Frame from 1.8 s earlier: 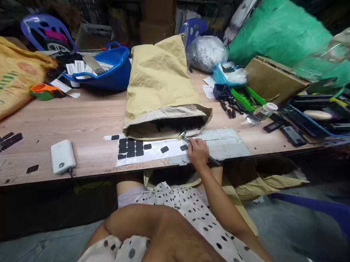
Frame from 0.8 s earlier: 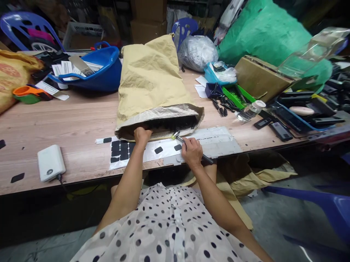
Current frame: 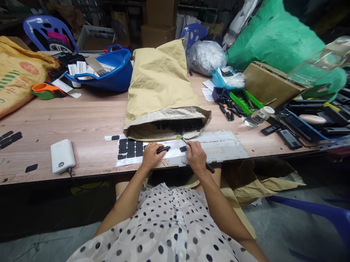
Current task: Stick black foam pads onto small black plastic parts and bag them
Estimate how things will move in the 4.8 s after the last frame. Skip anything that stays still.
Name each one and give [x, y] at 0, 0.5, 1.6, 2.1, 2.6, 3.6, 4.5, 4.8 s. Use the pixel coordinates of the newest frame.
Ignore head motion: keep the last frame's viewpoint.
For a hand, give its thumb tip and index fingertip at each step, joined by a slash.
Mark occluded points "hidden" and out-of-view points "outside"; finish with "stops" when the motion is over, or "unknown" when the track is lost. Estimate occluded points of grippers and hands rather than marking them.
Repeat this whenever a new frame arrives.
small yellow-faced hammer with black handle: [194, 151] [183, 162] [196, 150] [195, 150] [195, 150] [194, 150] [190, 152] [185, 161]
slim black plastic part: [162, 149] [162, 149] [164, 150] [179, 171] hidden hidden hidden hidden
left hand: [163, 151]/[164, 148] [164, 151]/[164, 149] [165, 151]/[165, 149] [177, 172]/[180, 172] [170, 184]/[170, 180] [157, 126]/[156, 127] [163, 152]/[164, 150] [163, 152]/[165, 150]
right hand: [188, 145]/[184, 142] [176, 157]/[168, 149] [190, 146]/[185, 141] [189, 146]/[186, 141] [188, 146]/[185, 141] [187, 146]/[184, 142] [186, 147]/[180, 142] [177, 156]/[169, 147]

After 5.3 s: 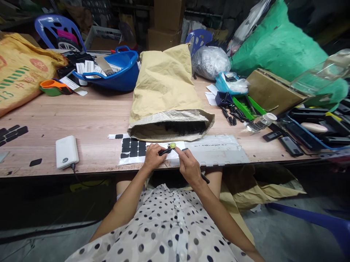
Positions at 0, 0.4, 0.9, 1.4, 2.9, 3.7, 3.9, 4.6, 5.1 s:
small yellow-faced hammer with black handle: [189, 162] [194, 160] [197, 156] [193, 155] [191, 155] [194, 155] [188, 159] [187, 162] [195, 160]
left hand: [165, 154]/[167, 152] [165, 154]/[166, 152] [166, 154]/[167, 151] [168, 156]/[169, 154] [162, 130]/[159, 131] [165, 154]/[166, 151] stops
right hand: [181, 157]/[173, 147] [187, 153]/[179, 144] [189, 149]/[183, 143] [186, 150]/[181, 144] [184, 150]/[181, 146] [186, 148]/[182, 144] [181, 153]/[176, 143] [178, 154]/[171, 145] [186, 150]/[180, 142]

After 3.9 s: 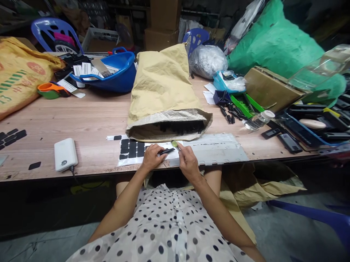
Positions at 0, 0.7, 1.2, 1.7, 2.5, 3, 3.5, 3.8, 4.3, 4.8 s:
small yellow-faced hammer with black handle: [187, 158] [186, 161] [194, 159] [198, 154] [197, 154] [196, 154] [196, 155] [197, 155] [196, 156] [183, 162]
slim black plastic part: hidden hidden hidden hidden hidden hidden hidden [164, 141] [166, 150] [165, 152]
left hand: [165, 154]/[165, 151] [165, 153]/[166, 151] [166, 153]/[166, 149] [165, 152]/[166, 150] [168, 181]/[168, 180] [171, 148]/[174, 148] [159, 130]/[157, 129] [161, 145]/[163, 141] [164, 152]/[165, 150] [164, 154]/[165, 153]
right hand: [180, 152]/[175, 143] [177, 153]/[170, 144] [185, 150]/[179, 142] [189, 147]/[185, 142] [188, 147]/[184, 141] [188, 148]/[184, 142] [187, 148]/[183, 142] [187, 148]/[184, 142] [188, 148]/[183, 140] [175, 156]/[169, 147]

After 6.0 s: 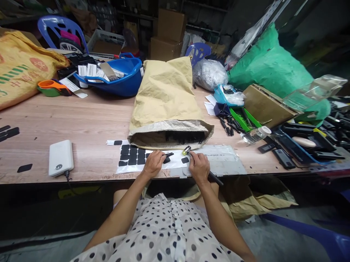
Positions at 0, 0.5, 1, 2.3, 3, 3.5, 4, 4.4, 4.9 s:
small yellow-faced hammer with black handle: [201, 165] [201, 167] [200, 167] [198, 164] [197, 164] [197, 163] [196, 164] [198, 167] [196, 183]
slim black plastic part: [168, 155] [164, 155] [164, 156] [164, 154] [179, 193] hidden hidden hidden hidden
left hand: [164, 155]/[165, 159] [161, 154]/[163, 158] [160, 154]/[164, 154] [160, 152]/[163, 152] [174, 188]/[176, 188] [174, 165]/[175, 164] [161, 140]/[160, 139] [170, 168]/[171, 164] [170, 169]/[172, 167]
right hand: [192, 157]/[189, 152] [191, 159]/[189, 155] [191, 159]/[188, 155] [189, 157]/[187, 153] [188, 157]/[187, 153] [188, 156]/[186, 152] [187, 157]/[185, 151] [192, 158]/[189, 156] [187, 174]/[181, 165]

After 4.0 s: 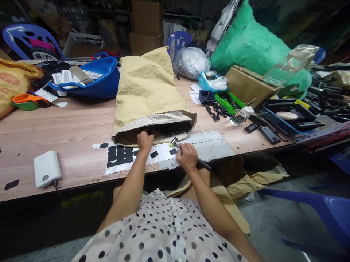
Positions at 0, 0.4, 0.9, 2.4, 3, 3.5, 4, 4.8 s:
small yellow-faced hammer with black handle: [189, 154] [191, 157] [188, 173] [197, 159] [198, 158] [196, 159] [196, 159] [190, 168]
slim black plastic part: hidden [162, 160] [164, 161] [165, 160] [168, 183] hidden hidden hidden
left hand: [152, 137]/[151, 136] [163, 162]/[165, 159] [164, 163]/[165, 161] [164, 159]/[165, 161] [167, 185]/[169, 183] [160, 130]/[160, 132] unknown
right hand: [179, 149]/[178, 144] [184, 149]/[181, 148] [179, 165]/[172, 158] [188, 153]/[186, 148] [188, 152]/[186, 148] [187, 153]/[185, 148] [186, 153]/[185, 148] [184, 159]/[179, 154]

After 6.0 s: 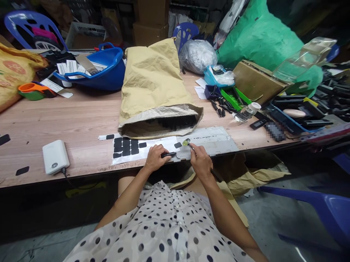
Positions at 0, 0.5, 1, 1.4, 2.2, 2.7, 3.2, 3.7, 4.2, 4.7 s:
small yellow-faced hammer with black handle: [198, 156] [202, 154] [201, 153] [201, 154] [200, 153] [198, 157] [189, 169] [191, 171] [201, 157] [198, 155]
left hand: [169, 156]/[168, 155] [169, 155]/[168, 156] [165, 179]/[166, 178] [168, 135]/[169, 135] [169, 156]/[170, 153] [169, 156]/[169, 155] [169, 156]/[169, 155] [169, 156]/[169, 156] [169, 157]/[169, 154] [169, 154]/[169, 155]
right hand: [192, 150]/[189, 144] [194, 146]/[191, 140] [193, 146]/[190, 140] [193, 146]/[190, 140] [192, 146]/[190, 139] [193, 149]/[188, 143] [179, 162]/[173, 151] [182, 161]/[177, 150] [194, 148]/[188, 142] [189, 147]/[186, 141]

